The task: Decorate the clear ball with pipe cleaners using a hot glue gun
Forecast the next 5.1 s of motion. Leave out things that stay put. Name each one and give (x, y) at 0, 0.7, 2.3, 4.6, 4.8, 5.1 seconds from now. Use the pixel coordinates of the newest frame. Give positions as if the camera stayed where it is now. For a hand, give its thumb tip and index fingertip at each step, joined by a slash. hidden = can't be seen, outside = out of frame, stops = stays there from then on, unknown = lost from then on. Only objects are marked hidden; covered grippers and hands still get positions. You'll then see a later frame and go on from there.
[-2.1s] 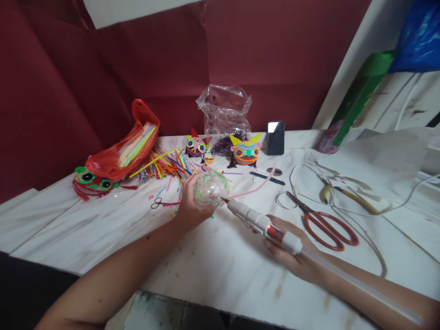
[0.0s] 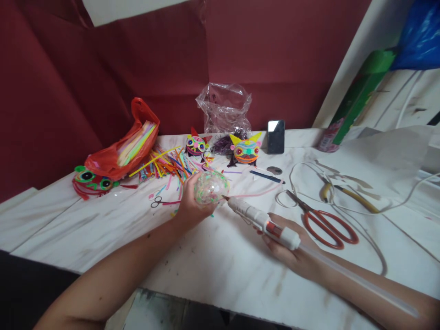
white hot glue gun: hidden (262, 222) (264, 223) hidden (265, 222) (268, 213)

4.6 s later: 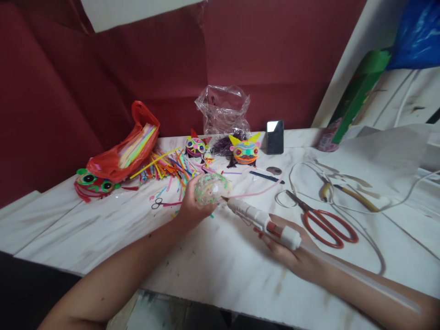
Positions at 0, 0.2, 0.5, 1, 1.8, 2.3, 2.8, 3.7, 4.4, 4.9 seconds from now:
white hot glue gun: hidden (264, 222) (268, 213) (268, 215) (269, 214) (262, 225) (272, 211) (291, 184) (299, 185) (297, 194)
long pink pipe cleaner: (254, 194) (255, 195) (254, 192) (256, 195) (258, 200) (257, 196) (257, 199) (246, 194) (251, 191) (236, 199)

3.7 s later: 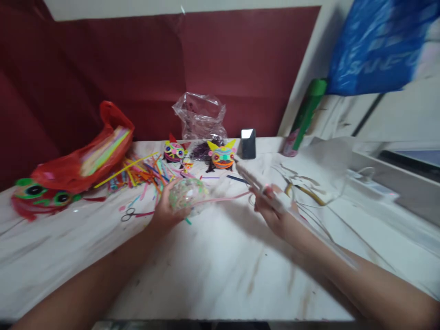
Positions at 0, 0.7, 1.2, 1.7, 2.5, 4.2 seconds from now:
clear ball with colorful specks: (188, 195) (191, 198) (194, 201) (196, 203) (199, 207) (198, 212)
white hot glue gun: (260, 188) (269, 188) (268, 195) stops
long pink pipe cleaner: (223, 199) (228, 196) (213, 204) (216, 208) (217, 211) (213, 215)
right hand: (256, 199)/(258, 203) (267, 184)/(269, 184) (207, 210)/(212, 212) (213, 208)/(218, 213) (212, 211)/(217, 215) (211, 214)/(215, 217)

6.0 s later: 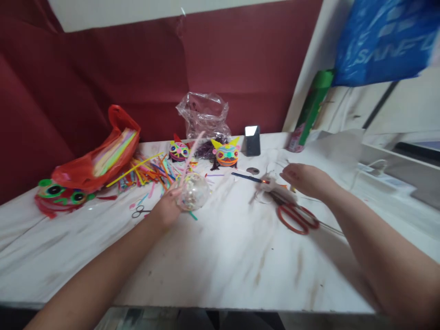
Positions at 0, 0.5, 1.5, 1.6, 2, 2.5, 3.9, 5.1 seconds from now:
white hot glue gun: (274, 188) (272, 184) (247, 197) (246, 195) (240, 209) (236, 213) (239, 211) (241, 207)
long pink pipe cleaner: (190, 158) (190, 168) (212, 161) (203, 162) (221, 158) (224, 159) (227, 162) (219, 161)
left hand: (182, 189)/(185, 176) (186, 193)/(190, 183) (198, 200)/(183, 179) (197, 200)/(183, 180) (200, 207)/(188, 181) stops
right hand: (281, 173)/(282, 176) (275, 191)/(277, 192) (249, 209)/(245, 211) (248, 207)/(247, 210) (246, 216)/(254, 222) (244, 219)/(252, 226) (246, 215)/(254, 223) (247, 213)/(251, 220)

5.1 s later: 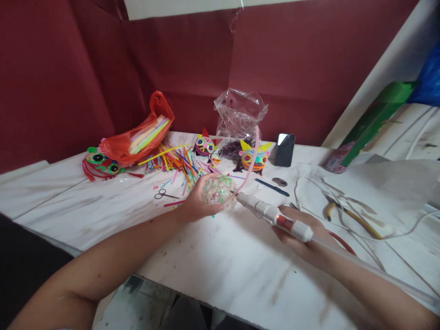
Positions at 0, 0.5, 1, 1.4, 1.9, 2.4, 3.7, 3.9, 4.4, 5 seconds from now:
clear ball with colorful specks: (219, 192) (218, 191) (219, 191) (218, 192) (219, 190) (217, 188) (235, 209) stops
white hot glue gun: (274, 215) (267, 224) (270, 220) (273, 215) (283, 209) (300, 197) (310, 211) stops
long pink pipe cleaner: (253, 162) (258, 167) (259, 166) (256, 165) (257, 163) (242, 162) (257, 218) (256, 218) (255, 218) (252, 220)
left hand: (224, 207)/(217, 176) (224, 206)/(215, 175) (224, 206)/(216, 176) (224, 207)/(217, 176) (224, 203)/(216, 175) (222, 196)/(212, 172) (236, 228)/(239, 192) (237, 231)/(240, 193) (236, 230)/(240, 194) (238, 227)/(240, 194)
right hand: (276, 223)/(281, 232) (271, 228)/(282, 240) (275, 227)/(280, 236) (276, 223)/(283, 233) (282, 217)/(287, 226) (303, 204)/(306, 201) (256, 218)/(257, 221) (255, 219)/(257, 221) (252, 217)/(255, 220) (249, 219)/(253, 223)

